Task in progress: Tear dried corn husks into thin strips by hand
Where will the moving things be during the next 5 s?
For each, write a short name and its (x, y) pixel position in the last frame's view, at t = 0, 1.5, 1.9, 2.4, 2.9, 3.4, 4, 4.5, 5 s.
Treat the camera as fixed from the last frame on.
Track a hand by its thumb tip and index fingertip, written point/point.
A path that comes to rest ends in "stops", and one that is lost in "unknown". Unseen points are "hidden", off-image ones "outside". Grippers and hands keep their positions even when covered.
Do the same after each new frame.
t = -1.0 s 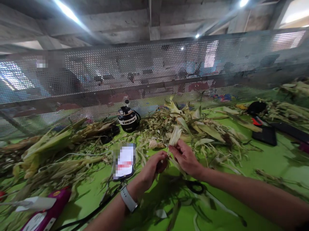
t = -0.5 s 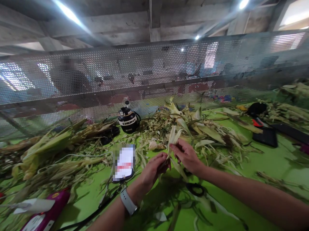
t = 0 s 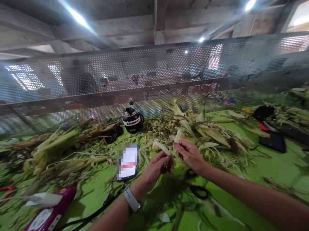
pale corn husk: (171, 149) (157, 147) (166, 150) (167, 151) (165, 149) (164, 148) (169, 156) (172, 150) (167, 148)
left hand: (172, 157)/(172, 161) (164, 150)/(162, 149) (170, 154)/(170, 152) (173, 156)/(173, 152) (165, 152)/(163, 150) (164, 151)/(162, 151) (172, 160)/(174, 159) (173, 157)/(170, 153) (165, 151)/(163, 149)
right hand: (174, 145)/(177, 153) (168, 162)/(167, 164) (173, 149)/(174, 151) (171, 149)/(173, 151) (172, 153)/(172, 153) (173, 153)/(173, 154) (174, 150)/(174, 152) (173, 151)/(173, 153) (172, 150)/(172, 142)

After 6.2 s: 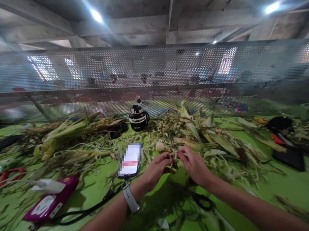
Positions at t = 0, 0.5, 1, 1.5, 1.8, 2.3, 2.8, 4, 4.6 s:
pale corn husk: (174, 158) (173, 152) (175, 157) (176, 160) (174, 154) (175, 159) (174, 158) (178, 162) (180, 161)
left hand: (177, 161)/(177, 162) (170, 153)/(165, 154) (176, 160)/(168, 160) (181, 165)/(172, 164) (178, 161)/(171, 160) (179, 162)/(172, 163) (179, 161)/(172, 157) (181, 168)/(180, 173) (179, 169)/(179, 170)
right hand: (179, 152)/(179, 156) (180, 149)/(178, 138) (178, 161)/(176, 161) (178, 155)/(177, 155) (178, 152)/(178, 151) (178, 160)/(176, 151) (179, 159)/(177, 148) (175, 156)/(178, 159) (178, 146)/(182, 157)

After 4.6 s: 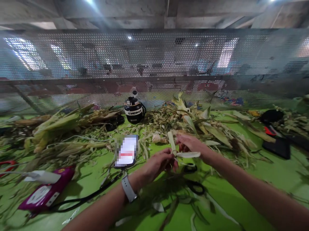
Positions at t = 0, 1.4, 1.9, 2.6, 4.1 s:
pale corn husk: (176, 151) (164, 143) (166, 142) (178, 162) (168, 144)
left hand: (174, 159)/(175, 160) (167, 144)/(167, 145) (169, 146)/(169, 148) (185, 162)/(176, 175) (169, 146)/(169, 149)
right hand: (174, 137)/(178, 148) (167, 156)/(171, 163) (172, 152)/(174, 155) (170, 148)/(172, 149) (172, 151)/(177, 156)

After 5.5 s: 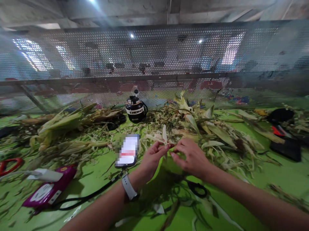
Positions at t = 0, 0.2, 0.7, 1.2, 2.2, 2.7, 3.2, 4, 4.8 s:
pale corn husk: (166, 142) (168, 143) (168, 145) (172, 146) (175, 157) (172, 150) (173, 147) (164, 140) (164, 139)
left hand: (170, 147)/(168, 146) (172, 147)/(170, 145) (174, 148)/(174, 148) (176, 150)/(175, 152) (182, 162)/(180, 169) (176, 152)/(176, 159) (173, 149)/(174, 156) (166, 141)/(167, 141) (167, 142)/(167, 144)
right hand: (173, 153)/(175, 153) (169, 157)/(170, 156) (169, 164)/(169, 169) (176, 138)/(180, 147) (171, 146)/(172, 148) (177, 137)/(186, 149) (183, 128)/(191, 142) (167, 156)/(173, 160) (173, 149)/(175, 148)

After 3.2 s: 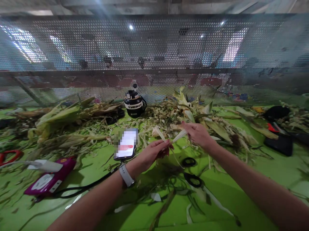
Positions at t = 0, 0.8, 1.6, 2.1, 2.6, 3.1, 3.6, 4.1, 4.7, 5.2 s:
pale corn husk: (170, 141) (162, 134) (161, 133) (163, 136) (173, 153) (168, 144) (167, 146) (162, 134) (163, 136) (161, 134)
left hand: (170, 143)/(171, 150) (163, 136)/(165, 135) (165, 136)/(165, 138) (166, 138)/(166, 141) (181, 156)/(175, 165) (172, 144)/(172, 146) (173, 147)/(174, 150) (159, 132)/(166, 133) (166, 137)/(168, 137) (164, 136)/(165, 135)
right hand: (181, 123)/(188, 136) (164, 149)/(170, 153) (170, 143)/(173, 142) (167, 154)/(169, 158) (167, 143)/(168, 147) (174, 140)/(179, 145) (174, 138)/(177, 142) (181, 128)/(182, 129) (162, 150)/(165, 157) (165, 148)/(170, 154)

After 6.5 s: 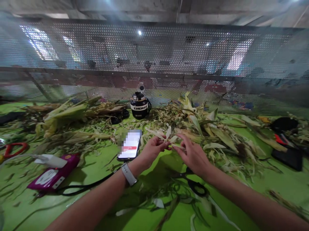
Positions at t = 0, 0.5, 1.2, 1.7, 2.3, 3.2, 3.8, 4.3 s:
pale corn husk: (167, 139) (169, 139) (176, 142) (174, 142) (171, 139) (173, 142) stops
left hand: (173, 144)/(170, 141) (175, 150)/(175, 150) (172, 147)/(174, 143) (173, 146)/(172, 141) (171, 143)/(171, 139) (174, 145)/(175, 144) (171, 141)/(166, 141) (174, 145)/(168, 142)
right hand: (175, 147)/(176, 137) (176, 145)/(176, 146) (176, 145)/(177, 147) (175, 144)/(175, 144) (172, 146)/(174, 140) (179, 140)/(179, 142) (178, 144)/(178, 137) (175, 146)/(175, 150)

